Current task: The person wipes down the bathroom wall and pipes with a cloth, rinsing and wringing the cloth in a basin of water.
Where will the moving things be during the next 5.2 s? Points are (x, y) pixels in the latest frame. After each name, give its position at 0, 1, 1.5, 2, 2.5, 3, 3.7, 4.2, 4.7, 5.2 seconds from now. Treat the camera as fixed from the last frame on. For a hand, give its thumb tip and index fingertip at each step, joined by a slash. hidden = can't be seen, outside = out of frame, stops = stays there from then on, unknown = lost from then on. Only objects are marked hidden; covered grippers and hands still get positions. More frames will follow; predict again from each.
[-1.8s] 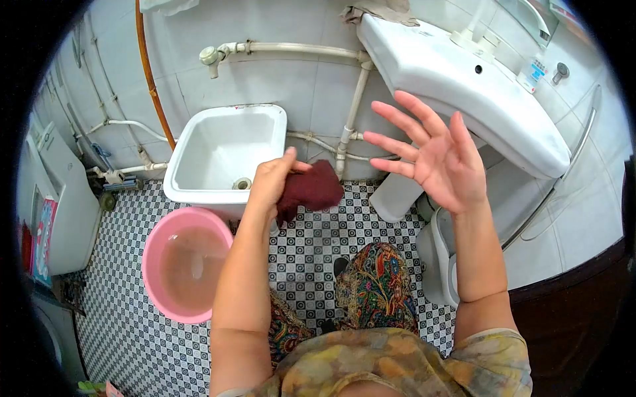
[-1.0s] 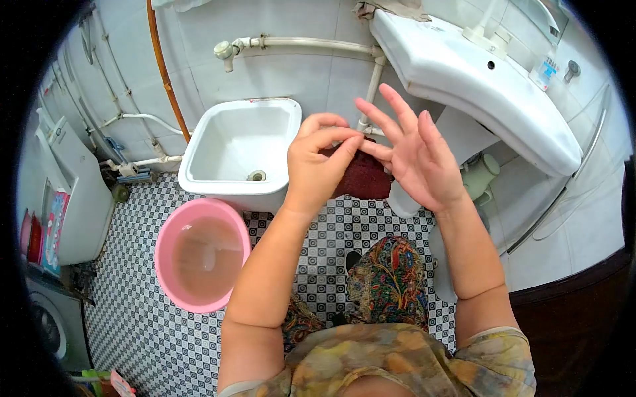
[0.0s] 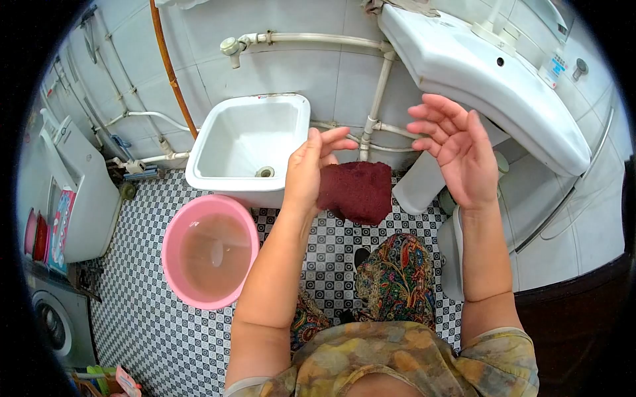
maroon cloth: (356, 191) (339, 185) (352, 184) (351, 115) (357, 132) (348, 155) (349, 152) (342, 150) (324, 124) (336, 147)
left hand: (314, 128)/(344, 133) (315, 154)/(324, 150) (318, 180)/(315, 164) (303, 183)/(304, 175) (290, 185)/(290, 176) stops
right hand: (477, 108)/(426, 97) (356, 176)/(356, 167) (347, 164)/(353, 160) (350, 104)/(351, 88) (357, 114)/(357, 112) (349, 149)/(344, 144) (352, 141)/(349, 131) (346, 137)/(343, 127) (325, 134)/(320, 118) (333, 133)/(333, 124)

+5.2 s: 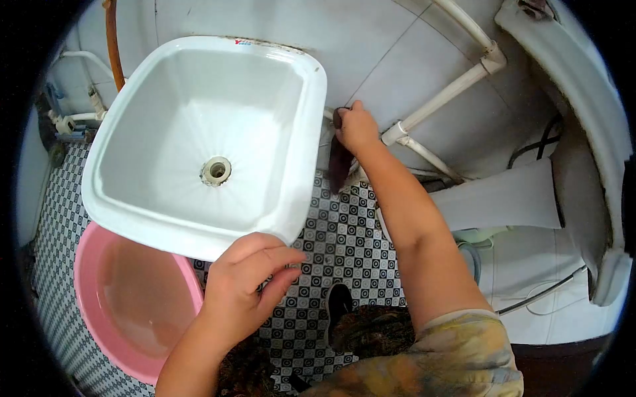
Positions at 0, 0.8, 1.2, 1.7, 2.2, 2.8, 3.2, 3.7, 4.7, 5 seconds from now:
maroon cloth: (339, 154) (334, 151) (325, 132) (337, 148) (317, 136) (320, 130) (340, 165) (352, 157) (347, 167) (349, 162)
right hand: (341, 132)/(343, 117) (330, 123)/(336, 114) (319, 111)/(320, 107) (346, 146)/(352, 129) (310, 126)/(308, 122) (334, 124)/(326, 123) (348, 153)/(355, 147) (354, 147)/(359, 143) (353, 166)/(364, 141) (364, 155)/(366, 143)

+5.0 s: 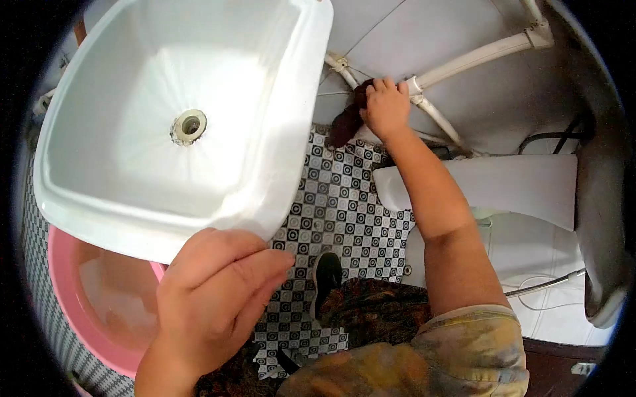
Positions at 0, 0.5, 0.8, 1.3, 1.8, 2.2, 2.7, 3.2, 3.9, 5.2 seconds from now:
maroon cloth: (350, 117) (344, 128) (349, 123) (335, 160) (402, 151) (414, 146) (368, 118) (389, 137) (377, 124) (311, 162)
left hand: (272, 277)/(280, 259) (272, 276)/(280, 256) (274, 276)/(280, 259) (274, 272)/(280, 254) (265, 273)/(276, 255) (280, 264)/(287, 245) (271, 272)/(286, 243) (282, 280)/(292, 246) (294, 277)/(303, 241) (282, 256)/(297, 235)
right hand: (368, 110)/(372, 96) (360, 93)/(361, 93) (366, 100)/(367, 97) (358, 151)/(363, 146) (435, 140)/(430, 138) (441, 136)/(437, 136) (384, 112)/(376, 108) (410, 125)/(404, 122) (385, 115)/(380, 116) (310, 160)/(310, 145)

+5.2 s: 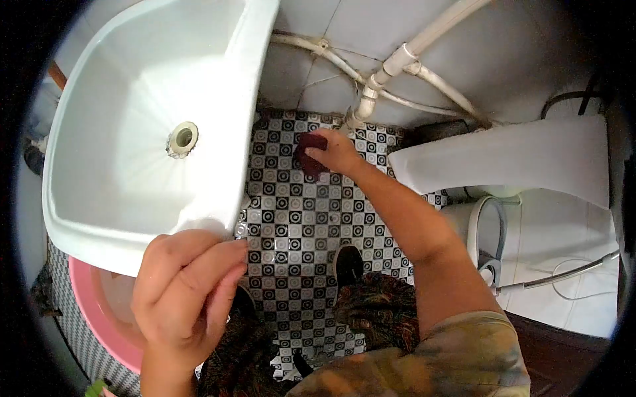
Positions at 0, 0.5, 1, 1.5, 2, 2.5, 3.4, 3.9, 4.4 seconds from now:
maroon cloth: (311, 154) (300, 208) outside (125, 349) (142, 320) (120, 352) (144, 327) (135, 329) (124, 336)
left hand: (235, 268)/(236, 248) (225, 282)/(225, 271) (96, 362)/(88, 343) (111, 367)/(112, 342) (125, 331)/(134, 313) (107, 348)/(109, 322) (128, 318)/(123, 304) (110, 338)/(116, 322) (109, 337)/(114, 320)
right hand: (309, 152)/(308, 136) (288, 208)/(295, 189) outside (106, 348)/(101, 330) (161, 329)/(153, 320) (105, 358)/(100, 343) (143, 320)/(136, 304) (117, 380)/(110, 361) (111, 358)/(106, 347)

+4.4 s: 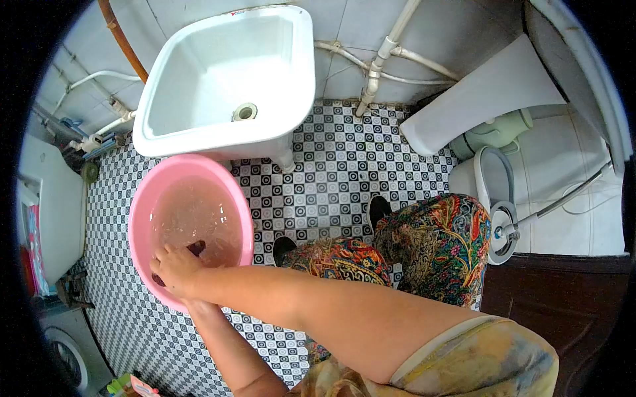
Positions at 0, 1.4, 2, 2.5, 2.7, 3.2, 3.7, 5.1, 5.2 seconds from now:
maroon cloth: (181, 260) (155, 271) (164, 213) (403, 135) (409, 115) (409, 102) (433, 97) (425, 99) (425, 99)
left hand: (164, 263)/(172, 251) (156, 251)/(161, 237) (155, 248)/(161, 235) (182, 199)/(167, 176) (222, 161)/(221, 120) (241, 171)/(236, 131) (260, 158)/(244, 126) (278, 156)/(253, 124) (272, 158)/(250, 125)
right hand: (162, 278)/(159, 268) (157, 269)/(157, 259) (142, 185)/(157, 187) (394, 112)/(389, 124) (407, 99)/(400, 106) (408, 94)/(403, 91) (438, 100)/(442, 95) (439, 100)/(439, 99) (439, 94)/(439, 95)

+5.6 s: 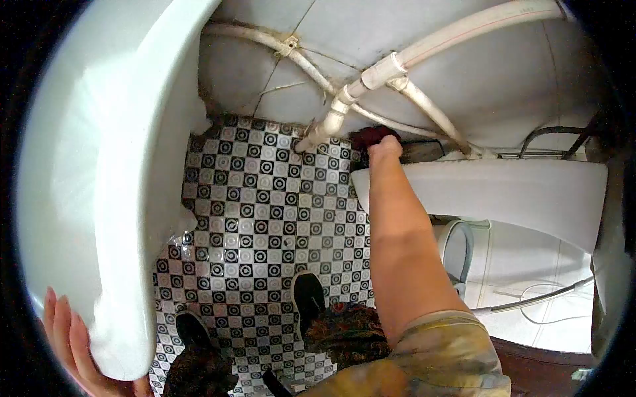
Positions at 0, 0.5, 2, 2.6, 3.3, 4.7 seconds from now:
maroon cloth: (373, 138) (393, 144) (273, 172) (215, 62) (206, 82) (214, 95)
left hand: (144, 363)/(77, 318) (139, 362)/(73, 311) (126, 353)/(75, 317) (123, 357)/(77, 322) (127, 352)/(79, 321) (128, 347)/(79, 322)
right hand: (381, 135)/(384, 134) (390, 155)/(397, 153) (306, 152)/(287, 145) (212, 76)/(213, 52) (206, 94)/(205, 76) (220, 115)/(223, 101)

